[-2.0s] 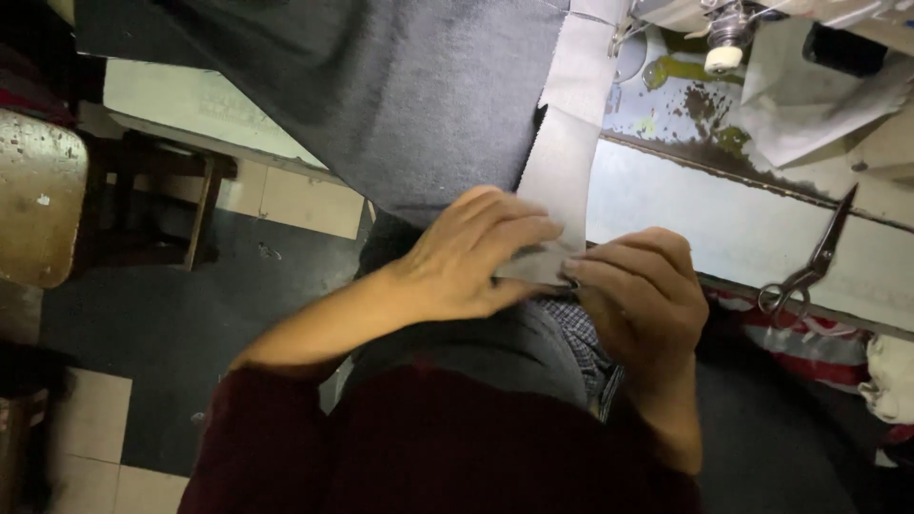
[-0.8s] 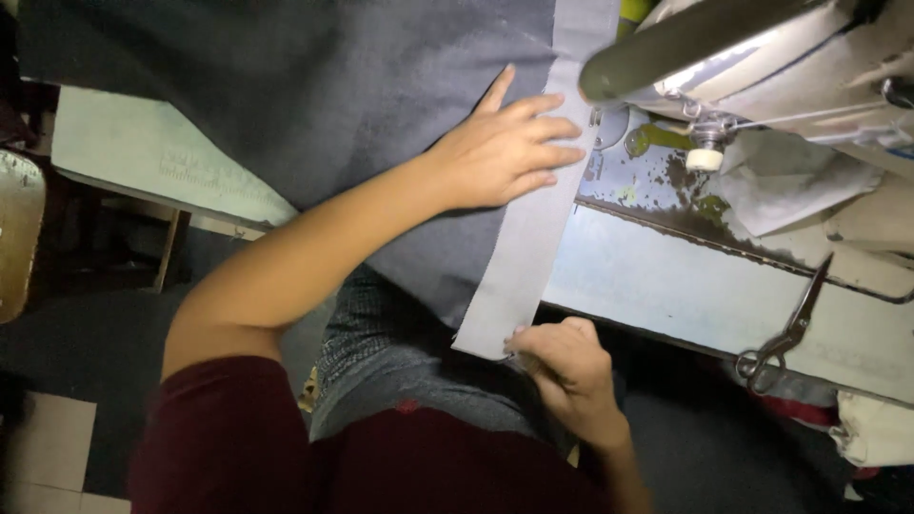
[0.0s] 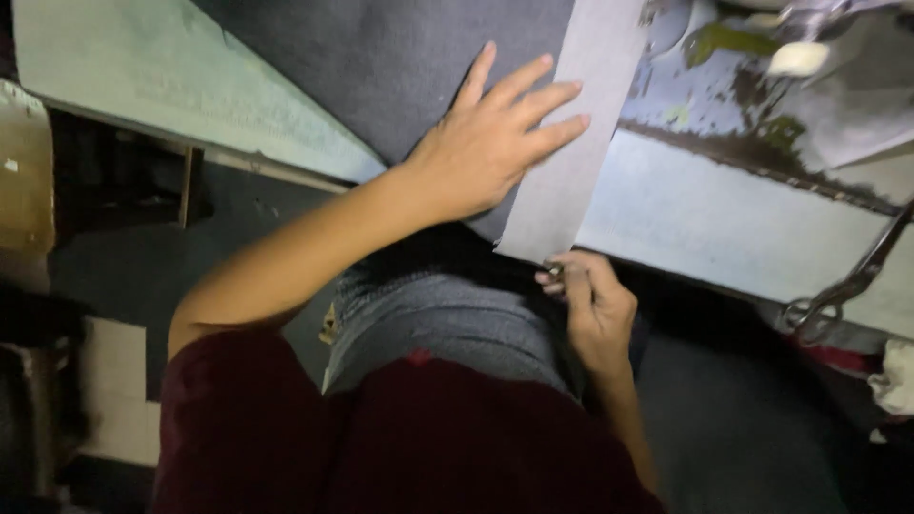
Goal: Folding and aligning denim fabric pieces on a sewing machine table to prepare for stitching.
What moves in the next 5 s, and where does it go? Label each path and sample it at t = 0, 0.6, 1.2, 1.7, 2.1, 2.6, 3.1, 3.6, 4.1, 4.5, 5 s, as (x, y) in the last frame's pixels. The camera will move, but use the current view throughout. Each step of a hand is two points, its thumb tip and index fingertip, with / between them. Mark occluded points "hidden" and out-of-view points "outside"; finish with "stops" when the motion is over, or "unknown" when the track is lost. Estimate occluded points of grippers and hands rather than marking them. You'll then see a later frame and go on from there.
dark denim panel with waistband strip: (428, 86) (434, 108) (445, 111) (456, 99) (415, 49) outside outside outside outside outside outside
left hand: (524, 151)/(583, 119) (541, 223)/(540, 211) (554, 269)/(546, 267) (367, 110)/(390, 82) (570, 168)/(611, 115) (583, 89)/(612, 27) (594, 36)/(614, 13) (562, 149)/(548, 134) (566, 160)/(562, 121) (553, 156)/(557, 143) (564, 103)/(562, 111)
right hand: (576, 262)/(552, 261) (571, 263)/(600, 254) (592, 255)/(599, 250) (554, 260)/(556, 240) (552, 261)/(562, 232) (570, 190)/(576, 161) (587, 135)/(594, 111) (628, 170)/(618, 151) (645, 156)/(612, 152) (645, 159)/(601, 157) (648, 122)/(610, 107)

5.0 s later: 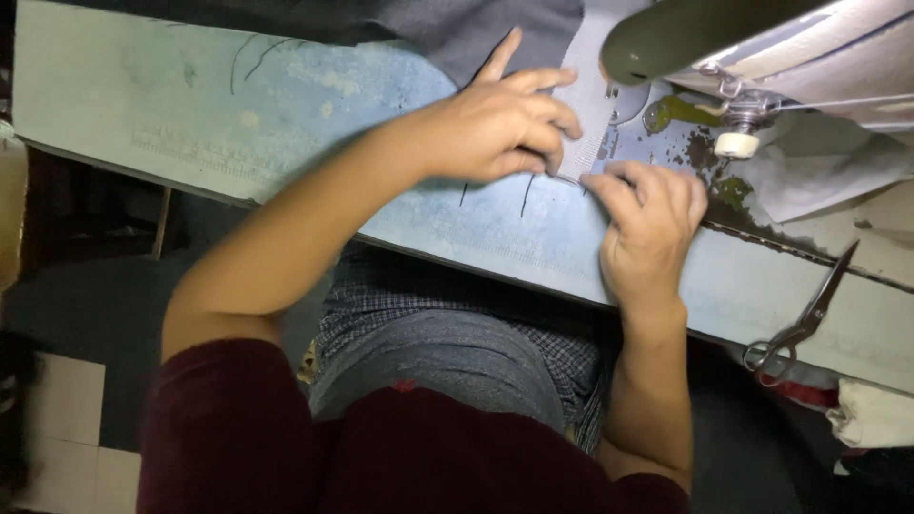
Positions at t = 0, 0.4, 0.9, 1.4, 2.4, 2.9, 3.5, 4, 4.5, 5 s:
metal tailor scissors: (803, 326) (803, 326) (803, 326) (803, 326) (668, 339) (585, 188) (812, 302) (800, 300) stops
dark denim panel with waistband strip: (450, 29) (412, 11) (392, 1) outside (346, 29) (316, 45) (311, 204) (428, 319) stops
dark denim panel with waistband strip: hidden hidden hidden hidden hidden hidden (341, 40) (297, 37) (275, 52) (317, 150)
left hand: (549, 175)/(547, 181) (514, 111)/(559, 95) (529, 87)/(567, 111) (529, 34)/(580, 55) (559, 115)/(533, 4) (541, 143)/(472, 64) (487, 419)/(474, 401) outside outside (550, 57)/(542, 53)
right hand: (623, 193)/(589, 179) (639, 144)/(600, 142) (654, 144)/(608, 126) (729, 233)/(706, 196) (657, 373)/(630, 385) (615, 222)/(577, 258) (761, 331)/(798, 353) (495, 226)/(561, 173) (541, 254)/(530, 244) (536, 343)/(522, 307)

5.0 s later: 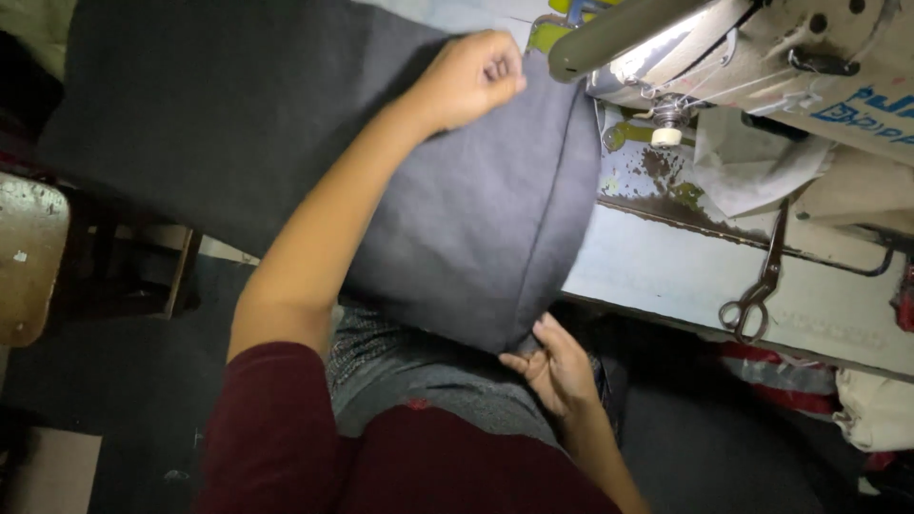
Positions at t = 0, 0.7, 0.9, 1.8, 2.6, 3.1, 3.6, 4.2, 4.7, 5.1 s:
dark denim panel with waistband strip: (436, 326) (436, 326) (436, 326) (436, 326) (436, 326) (436, 326) (436, 326) (502, 333) (456, 334) (483, 305)
dark denim panel with waistband strip: (343, 164) (379, 188) (385, 189) (357, 151) (356, 140) (348, 130) (342, 112) (351, 136) stops
left hand: (519, 83)/(513, 80) (551, 160)/(548, 142) (538, 203)/(564, 158) (537, 157)/(563, 124) (521, 123)/(559, 99) (510, 154)/(552, 149) (525, 99)/(565, 108) (503, 138)/(535, 132) (531, 183)/(569, 171) (555, 192)/(586, 171)
right hand: (534, 327)/(519, 299) (519, 341)/(516, 316) (578, 307)/(579, 314) (565, 207)/(581, 168) (558, 215)/(556, 197) (562, 216)/(569, 192) (580, 166)/(581, 141) (507, 311)/(523, 322) (554, 345)/(563, 365) (562, 256)/(538, 255)

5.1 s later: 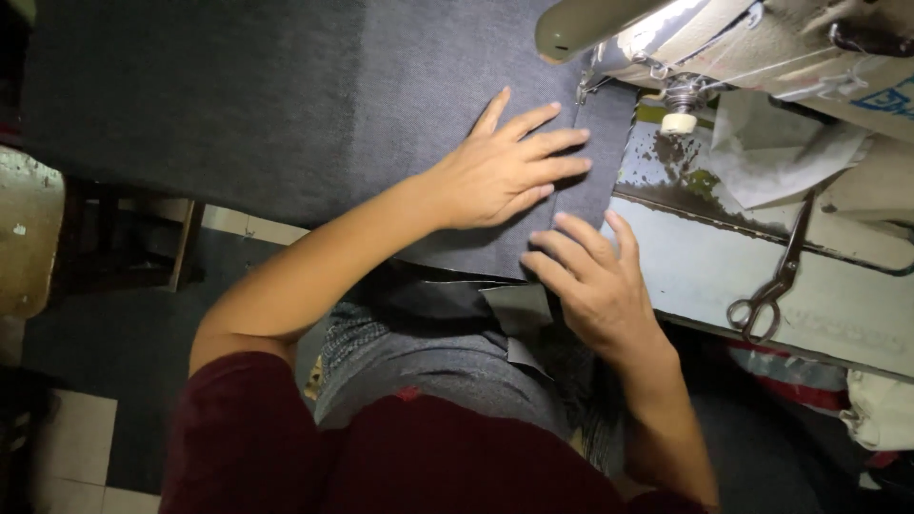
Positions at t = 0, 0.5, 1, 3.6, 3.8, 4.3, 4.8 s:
dark denim panel with waistband strip: (471, 307) (471, 307) (471, 307) (478, 246) (472, 237) (353, 185) (320, 140)
dark denim panel with waistband strip: (336, 121) (337, 106) (318, 78) (457, 8) stops
left hand: (550, 187)/(586, 164) (516, 186)/(538, 186) (511, 117)/(545, 125) (337, 281)/(349, 287) (347, 272)/(330, 228) (135, 99)/(164, 96) (505, 234)/(518, 182)
right hand: (554, 259)/(527, 257) (549, 276)/(559, 275) (561, 207)/(568, 213) outside (519, 330)/(543, 279) (589, 314)/(610, 253) (546, 246)/(528, 230)

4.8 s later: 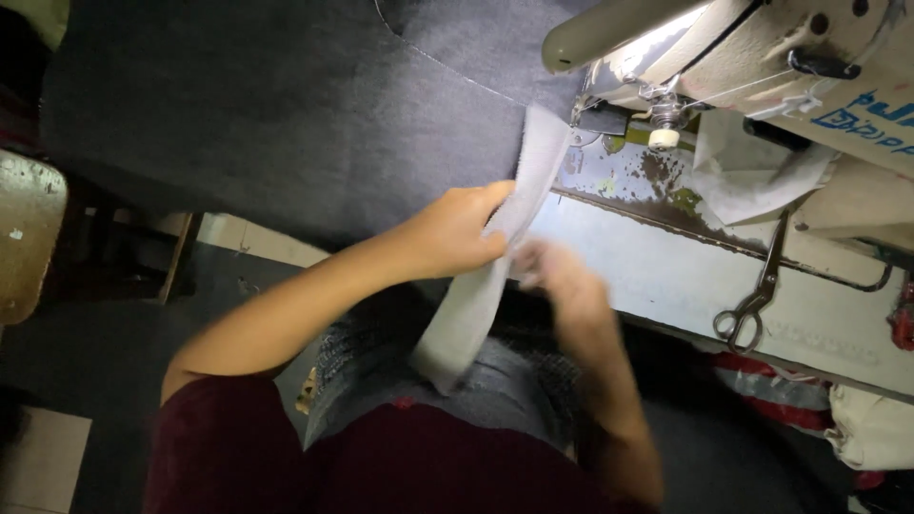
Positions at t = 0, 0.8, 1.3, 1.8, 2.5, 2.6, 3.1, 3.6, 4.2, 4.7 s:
dark denim panel with waistband strip: (336, 150) (355, 155) (360, 161) (364, 145) (359, 151) (358, 147) (356, 126) (353, 141) (347, 121) (340, 97)
left hand: (508, 239)/(520, 192) (558, 303)/(565, 283) (537, 189)/(568, 160) (528, 144)/(557, 127) (525, 170)/(551, 153) (529, 169)/(549, 158) (533, 133)/(550, 134) (526, 143)/(546, 138) (526, 159)/(547, 148) (537, 95)/(566, 91)
right hand: (547, 250)/(529, 236) (571, 193)/(563, 173) (556, 209)/(577, 171) (562, 195)/(572, 162) (553, 250)/(556, 227) (556, 246)/(554, 222) (575, 199)/(568, 182) (559, 287)/(549, 254) (556, 250)/(554, 247) (570, 194)/(565, 196)

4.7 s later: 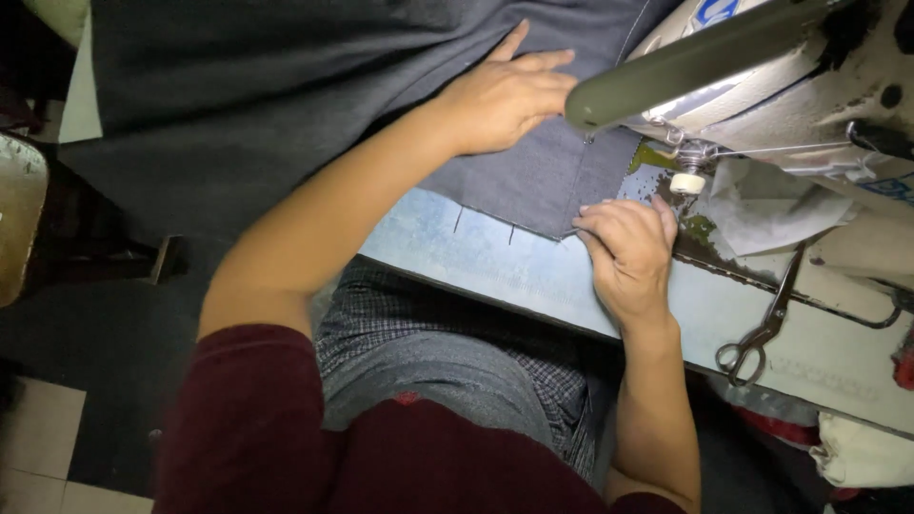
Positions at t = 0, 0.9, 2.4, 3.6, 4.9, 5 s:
metal tailor scissors: (767, 327) (767, 327) (756, 360) (556, 223) (797, 377) (797, 377)
dark denim panel with waistband strip: (336, 107) (330, 95) (293, 67) (286, 106) (443, 340) (443, 340)
left hand: (553, 117)/(584, 114) (533, 182)/(547, 190) (468, 3)/outside (384, 60)/outside (533, 240)/(547, 180) (533, 248)/(551, 191)
right hand: (582, 229)/(576, 231) (612, 228)/(579, 206) (725, 395)/(752, 395) (577, 258)/(548, 287) (584, 333)/(580, 310) (590, 325)/(588, 301)

